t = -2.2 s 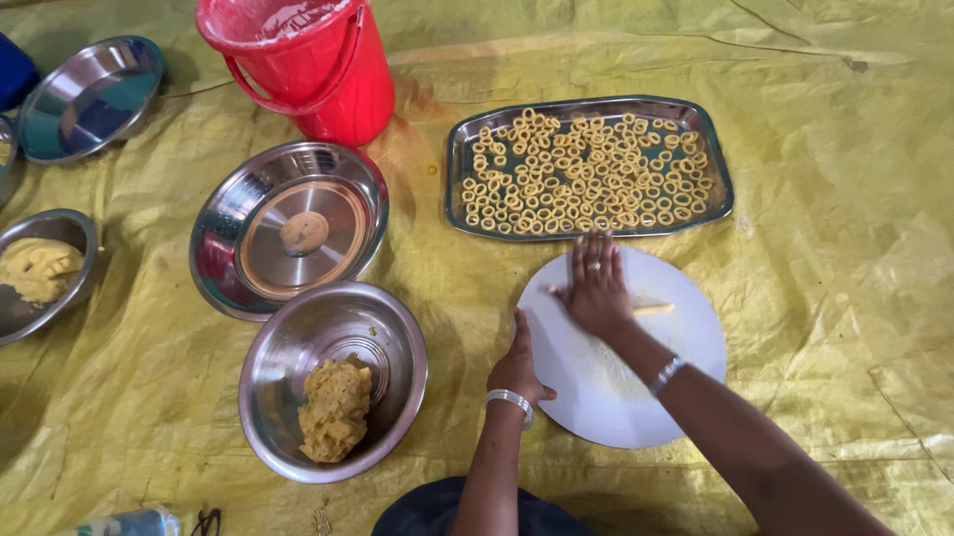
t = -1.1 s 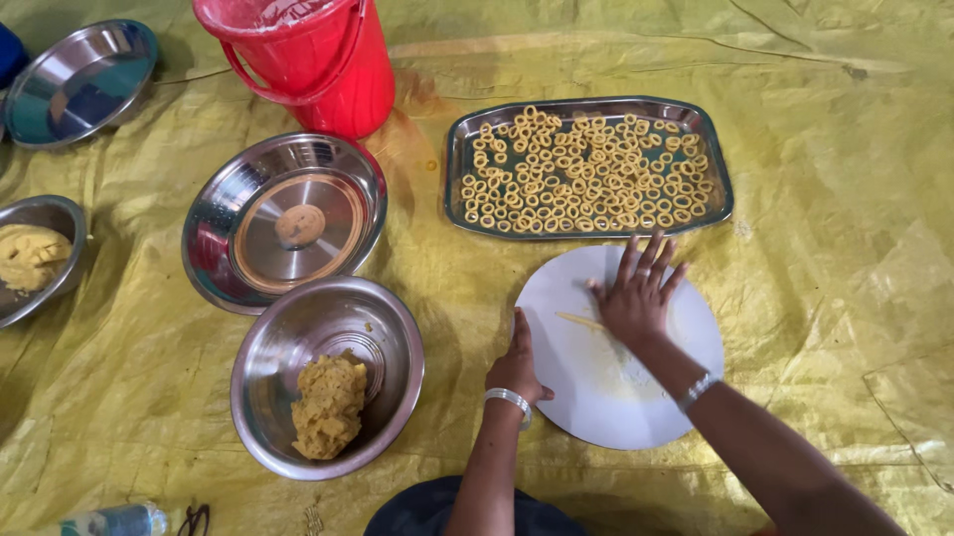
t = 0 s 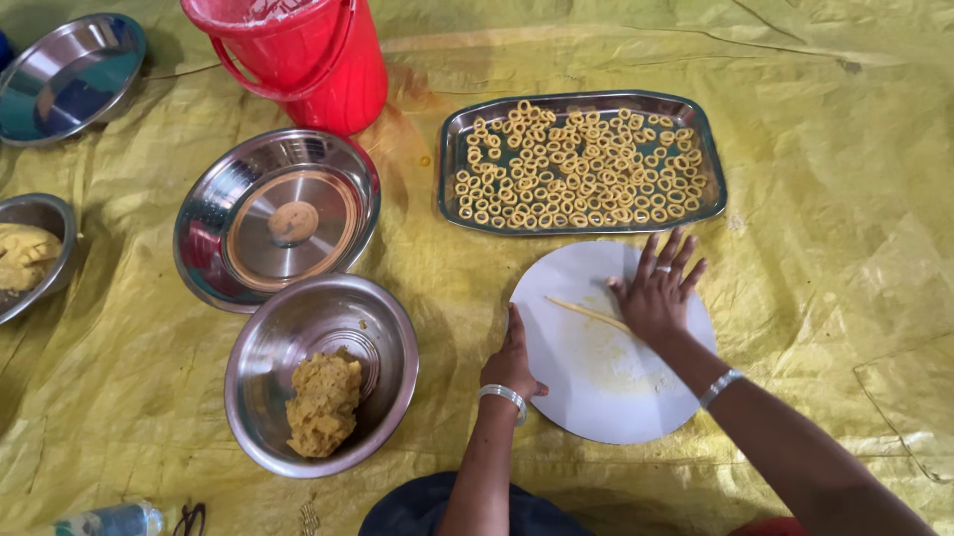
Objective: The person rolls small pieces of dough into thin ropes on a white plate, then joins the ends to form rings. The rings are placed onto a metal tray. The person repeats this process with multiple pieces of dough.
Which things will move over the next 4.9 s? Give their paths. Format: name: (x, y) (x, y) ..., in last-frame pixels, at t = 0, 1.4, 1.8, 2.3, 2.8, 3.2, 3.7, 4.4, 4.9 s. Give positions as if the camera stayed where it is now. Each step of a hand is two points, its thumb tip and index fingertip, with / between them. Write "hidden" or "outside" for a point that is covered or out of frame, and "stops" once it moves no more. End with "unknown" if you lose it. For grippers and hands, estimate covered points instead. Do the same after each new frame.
yellow dough rope: (611, 322) (606, 306) (586, 341) (571, 343) (602, 316) (602, 316) (602, 320) (598, 311) (588, 320)
left hand: (544, 395)/(506, 301) (547, 398)/(492, 321) (545, 399)/(493, 321) (544, 393)/(488, 319) (534, 396)/(464, 351) (554, 419)/(504, 349) (534, 400)/(513, 333) (521, 381)/(507, 325) (519, 380)/(504, 321)
right hand: (609, 274)/(658, 230) (609, 299)/(646, 247) (577, 361)/(604, 303) (557, 373)/(584, 313) (669, 294)/(682, 268) (675, 319)/(710, 289) (581, 281)/(621, 235) (577, 278)/(624, 239) (579, 305)/(621, 261)

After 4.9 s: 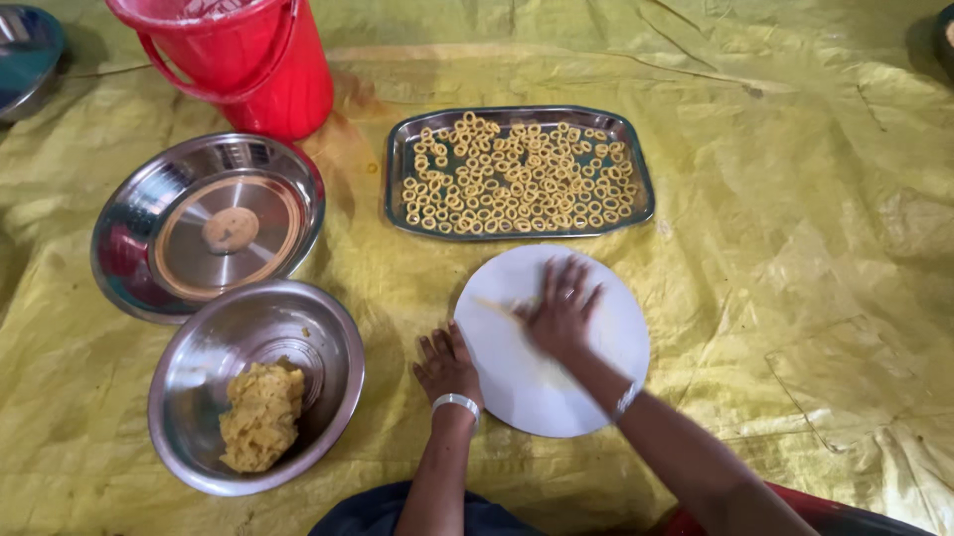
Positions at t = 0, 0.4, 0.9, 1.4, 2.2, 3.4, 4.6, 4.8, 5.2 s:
yellow dough rope: (529, 319) (537, 344) (532, 343) (520, 338) (561, 290) (553, 301) (528, 336) stops
right hand: (520, 304)/(559, 262) (524, 342)/(566, 295) (511, 342)/(547, 289) (492, 333)/(534, 281) (562, 268)/(598, 223) (541, 325)/(580, 275) (582, 315)/(591, 282) (576, 349)/(601, 300) (512, 354)/(552, 300)

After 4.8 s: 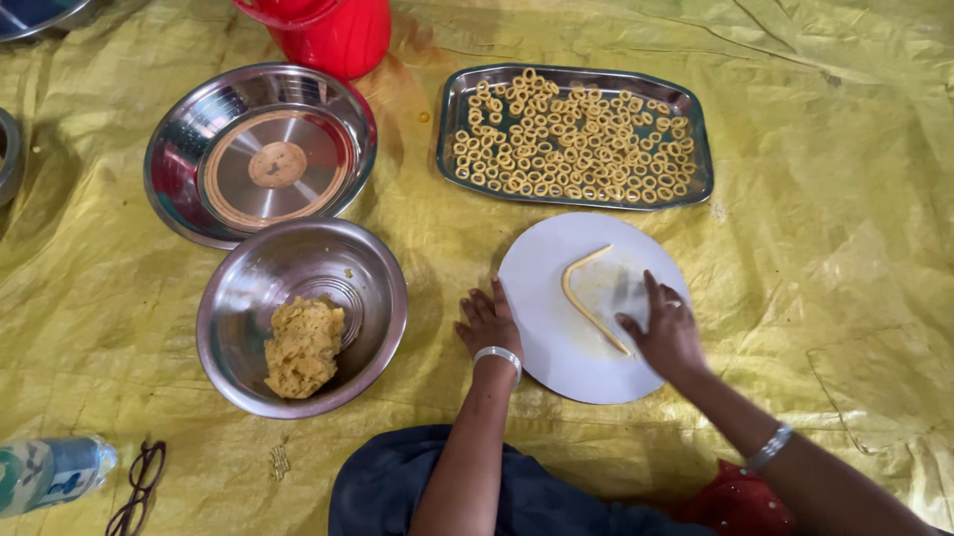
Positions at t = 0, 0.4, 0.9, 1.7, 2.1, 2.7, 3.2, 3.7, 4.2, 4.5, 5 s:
yellow dough rope: (572, 298) (569, 302) (561, 299) (563, 298) (564, 297) (560, 293) (565, 307) (552, 286) (552, 279) (552, 276) (546, 291)
left hand: (506, 326)/(491, 277) (504, 329)/(488, 273) (504, 329)/(490, 274) (500, 328)/(488, 274) (503, 325)/(490, 274) (559, 305)/(573, 279) (548, 306)/(540, 308) (583, 366)/(571, 301) (579, 325)/(562, 277) (563, 301)/(563, 264) (531, 268)/(519, 235)
right hand: (620, 315)/(650, 270) (555, 313)/(601, 264) (554, 322)/(593, 272) (613, 270)/(660, 230) (581, 295)/(628, 246) (598, 330)/(602, 313) (621, 315)/(620, 307) (584, 262)/(630, 227) (600, 266)/(647, 228) (590, 311)/(625, 265) (585, 272)/(638, 225)

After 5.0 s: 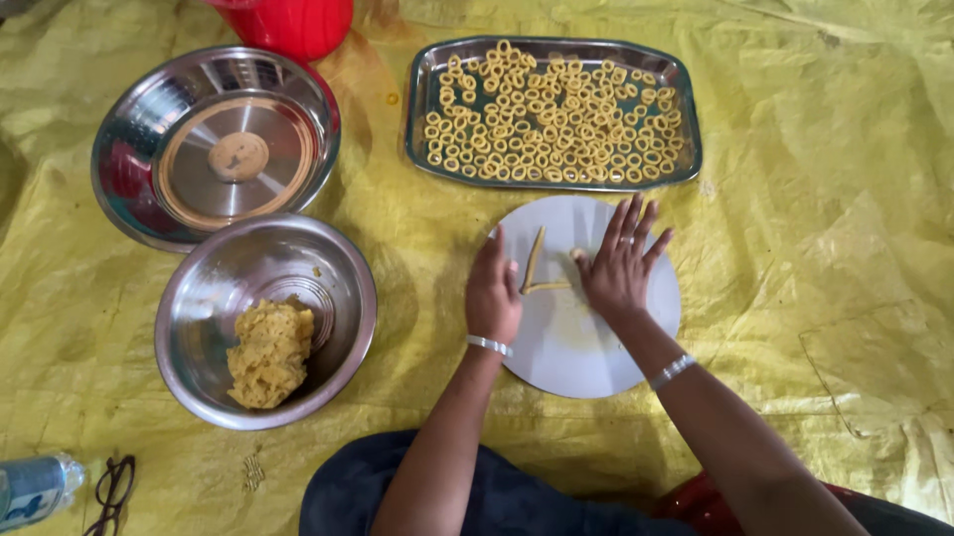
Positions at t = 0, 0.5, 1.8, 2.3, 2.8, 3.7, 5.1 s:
yellow dough rope: (531, 281) (527, 283) (531, 262) stops
small yellow dough piece: hidden hidden (586, 317) (572, 313) (561, 295) (565, 312) (565, 336)
left hand: (512, 259)/(498, 224) (455, 250)/(445, 231) (535, 308)/(529, 296) (569, 330)/(579, 335) (549, 298)/(556, 296) (562, 308)/(560, 320) (561, 325)/(557, 336)
right hand: (571, 259)/(627, 208) (582, 237)/(639, 198) (595, 330)/(598, 308) (589, 301)/(590, 294) (582, 303)/(583, 290) (579, 311)/(574, 311) (583, 321)/(572, 289)

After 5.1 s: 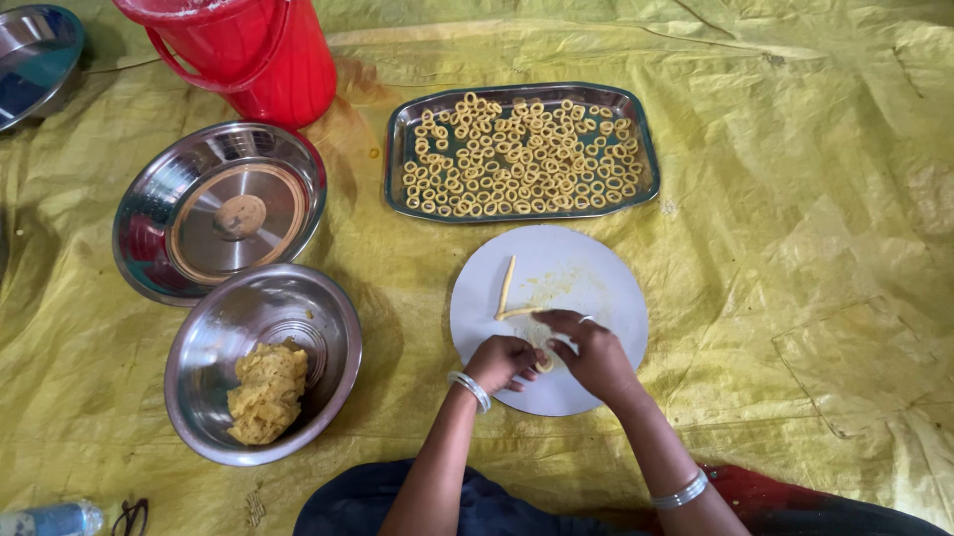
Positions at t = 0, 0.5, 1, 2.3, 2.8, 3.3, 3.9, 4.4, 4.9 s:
yellow dough rope: (505, 292) (505, 292) (505, 292) (505, 292) (505, 292) (507, 293) (535, 323) (524, 335) (501, 308)
small yellow dough piece: (543, 362) (543, 368) (542, 360) (541, 354) (556, 375) (580, 318) (565, 321) (599, 315) (604, 325)
left hand: (542, 352)/(540, 363) (543, 355)/(539, 367) (538, 347)/(541, 357) (536, 343)/(542, 353) (529, 329)/(523, 331) (506, 330)/(515, 310) (544, 331)/(527, 281) (536, 343)/(539, 319) (505, 316)/(496, 287)
right hand: (555, 345)/(540, 316) (550, 354)/(540, 346) (568, 332)/(565, 325) (576, 332)/(566, 321) (554, 349)/(547, 358) (582, 320)/(582, 304) (557, 332)/(557, 311) (601, 325)/(596, 321) (607, 321)/(602, 318)

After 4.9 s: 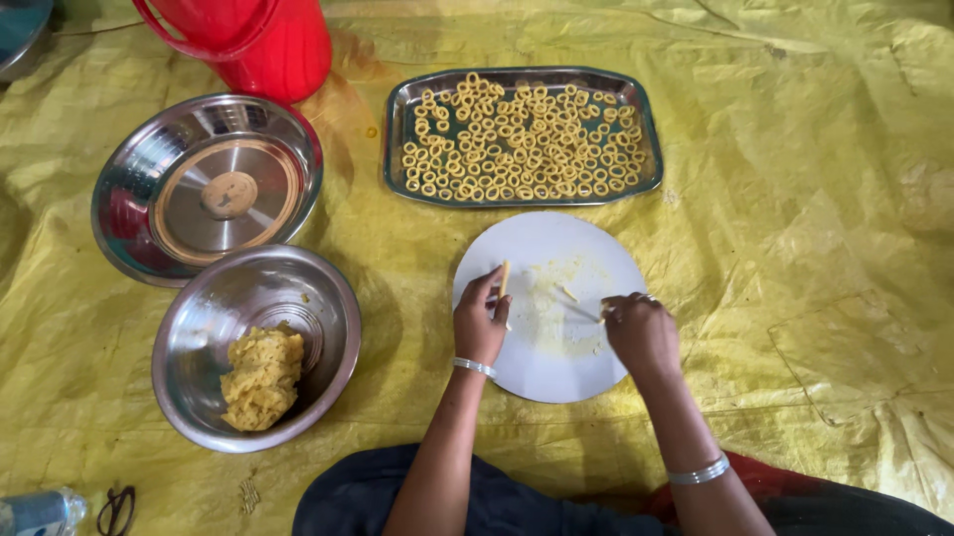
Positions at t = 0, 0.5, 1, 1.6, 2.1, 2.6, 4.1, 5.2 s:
small yellow dough piece: (607, 310) (597, 331) (588, 353) hidden hidden hidden hidden hidden
left hand: (508, 299)/(500, 269) (483, 303)/(479, 275) (472, 301)/(470, 281) (475, 297)/(473, 279) (475, 297)/(473, 279) (473, 302)/(472, 280) stops
right hand: (610, 306)/(605, 303) (553, 273)/(604, 242) (529, 391)/(554, 331) (544, 332)/(571, 279) (543, 295)/(576, 243) (548, 258)/(578, 206) (542, 305)/(571, 250) (536, 268)/(573, 211)

